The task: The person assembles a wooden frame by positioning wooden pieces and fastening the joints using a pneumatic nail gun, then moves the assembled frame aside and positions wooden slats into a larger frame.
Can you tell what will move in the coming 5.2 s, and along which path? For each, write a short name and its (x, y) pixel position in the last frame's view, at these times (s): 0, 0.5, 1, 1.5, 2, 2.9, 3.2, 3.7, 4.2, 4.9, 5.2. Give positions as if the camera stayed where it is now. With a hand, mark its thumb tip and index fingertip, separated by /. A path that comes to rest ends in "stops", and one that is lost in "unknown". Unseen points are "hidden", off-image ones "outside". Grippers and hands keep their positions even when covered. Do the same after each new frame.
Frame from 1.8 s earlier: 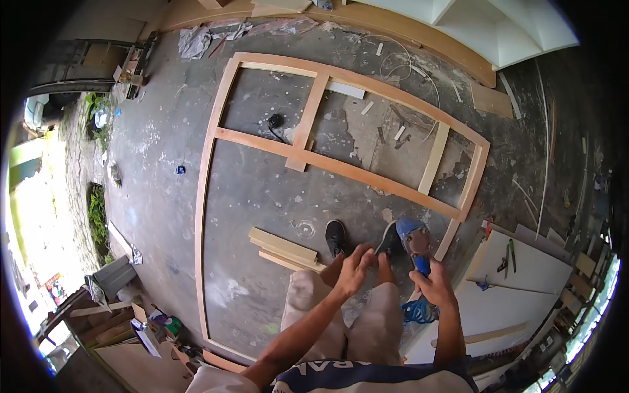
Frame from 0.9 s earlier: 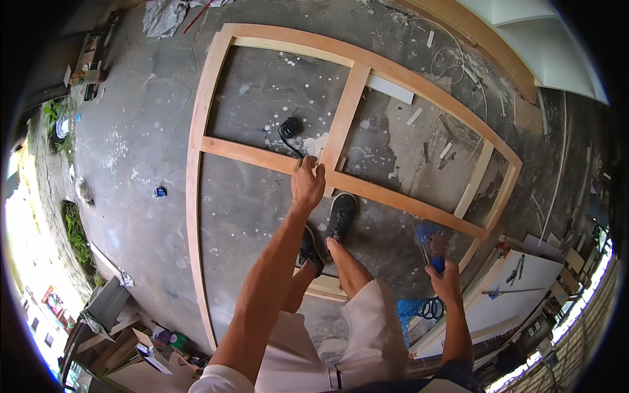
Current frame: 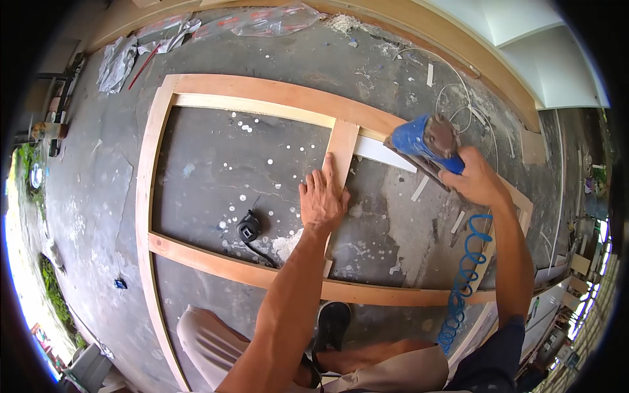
blue pneumatic nail gun: (429, 142) (367, 107) (364, 108) (365, 108) (379, 113) (373, 112) (374, 111) (384, 114) (380, 113) (414, 229) (396, 297)
right hand: (444, 171)/(448, 166) (389, 129)/(398, 124) (389, 128)/(398, 124) (391, 127)/(397, 123) (404, 132)/(407, 127) (396, 134)/(402, 129) (396, 132)/(403, 127) (405, 136)/(407, 129) (403, 136)/(405, 130) (430, 248)/(431, 232) (404, 312)/(405, 289)

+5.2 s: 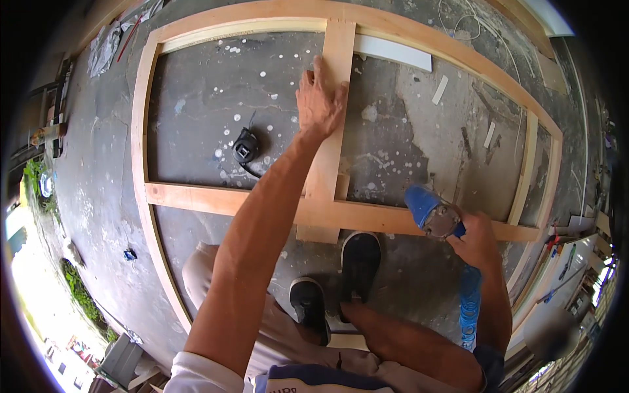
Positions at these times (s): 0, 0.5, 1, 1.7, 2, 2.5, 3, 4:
blue pneumatic nail gun: (434, 214) (376, 230) (370, 225) (378, 232) (363, 226) (351, 220) (352, 220) (360, 221)
left hand: (343, 85)/(314, 57) (338, 154)/(310, 142) (331, 151)/(309, 146) stops
right hand: (446, 234)/(444, 203) (393, 245)/(379, 212) (381, 238)/(361, 206) (384, 248)/(368, 218) (370, 246)/(357, 215) (353, 238)/(338, 208) (358, 234)/(346, 212) (369, 238)/(352, 210)

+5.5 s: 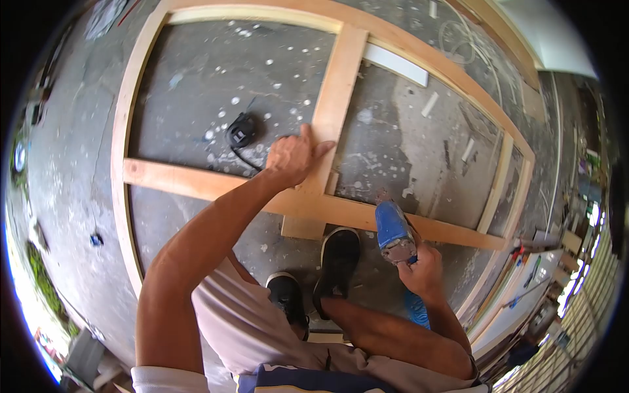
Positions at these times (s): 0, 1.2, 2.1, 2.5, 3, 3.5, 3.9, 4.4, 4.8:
blue pneumatic nail gun: (396, 236) (403, 319) (403, 319) (403, 319) (403, 319) hidden hidden hidden hidden
small brown plywood scrap: (308, 212) (336, 227) (460, 225) (467, 223) (473, 228) (476, 223) stops
short white board: (396, 64) (396, 64) (396, 64) (396, 64) (396, 64) (396, 64) (399, 65) (413, 86) (436, 118)
left hand: (332, 144)/(300, 137) (320, 185)/(296, 160) (314, 179)/(301, 164) (314, 176)/(297, 158) (320, 179)/(306, 164) (382, 109)/(391, 86) (392, 76)/(413, 64) (415, 101)/(431, 86) (444, 138)/(456, 121)
right hand: (395, 254)/(403, 224) (344, 285)/(339, 275) (446, 250)/(458, 245) (448, 233)/(466, 243) (455, 237)/(472, 248) (453, 265)/(458, 265) (463, 259)/(466, 260) (481, 235)/(479, 237) (484, 229)/(483, 228)

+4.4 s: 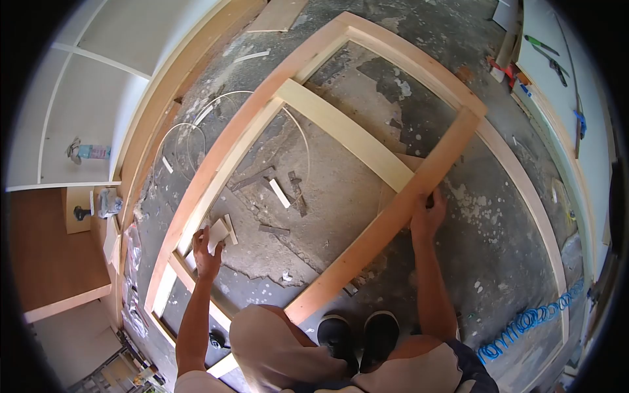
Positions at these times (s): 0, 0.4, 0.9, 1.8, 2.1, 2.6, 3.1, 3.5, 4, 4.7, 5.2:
blue pneumatic nail gun: hidden hidden hidden (438, 335) (473, 325) (447, 172) (425, 173) (424, 174) (423, 172) (438, 161) (438, 163)
short white board: (209, 242) (230, 238) (252, 234) stops
left hand: (220, 245)/(208, 228) (249, 237)/(233, 219) (349, 132)/(342, 111) (377, 123)/(370, 119) (377, 125)/(372, 120) stops
right hand: (421, 190)/(430, 185) (414, 181)/(418, 175) (459, 275)/(462, 269) (432, 352)/(436, 346) (473, 341)/(482, 330) (472, 163)/(440, 145) (449, 160)/(420, 153) (446, 161)/(421, 153) (446, 153)/(421, 147) (461, 148)/(433, 137) (463, 148)/(435, 138)

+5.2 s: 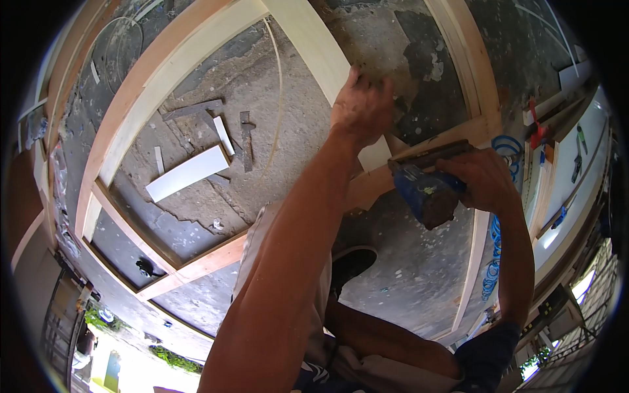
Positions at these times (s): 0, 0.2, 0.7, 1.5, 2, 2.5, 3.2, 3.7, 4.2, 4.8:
blue pneumatic nail gun: (429, 189) (427, 192) (422, 191) (415, 194) (436, 236) (455, 260) (485, 166) (474, 91) outside outside
left hand: (386, 103)/(381, 86) (385, 102)/(381, 86) (386, 103)/(382, 85) (387, 102)/(382, 89) (386, 103)/(384, 89) (390, 99)/(384, 84) outside (276, 0)/outside stops
right hand: (462, 191)/(443, 164) (458, 193)/(441, 170) (453, 193)/(435, 166) (446, 195)/(429, 171) (456, 243)/(448, 219) (466, 276)/(469, 249) (504, 188)/(502, 159) (498, 128)/(507, 109) outside outside

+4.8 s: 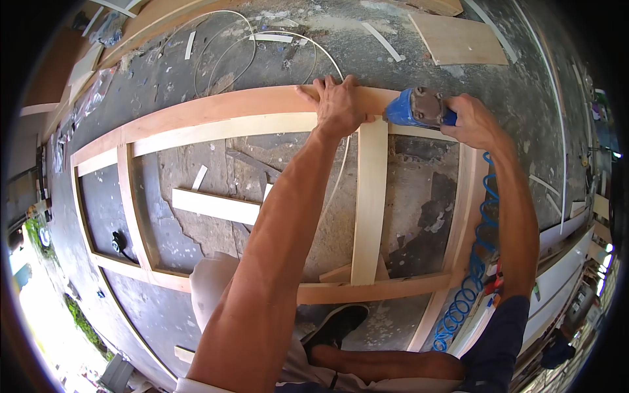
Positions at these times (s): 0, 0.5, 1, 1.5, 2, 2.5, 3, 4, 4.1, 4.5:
blue pneumatic nail gun: (420, 108) (421, 108) (419, 109) (407, 106) (398, 103) (408, 103) (407, 104) (415, 107) stops
right hand: (448, 129)/(449, 116) (449, 125)/(442, 110) (448, 126)/(449, 115) (438, 124)/(434, 112) (429, 121)/(422, 111) (437, 124)/(428, 110) (438, 126)/(430, 112) (443, 126)/(449, 121) stops

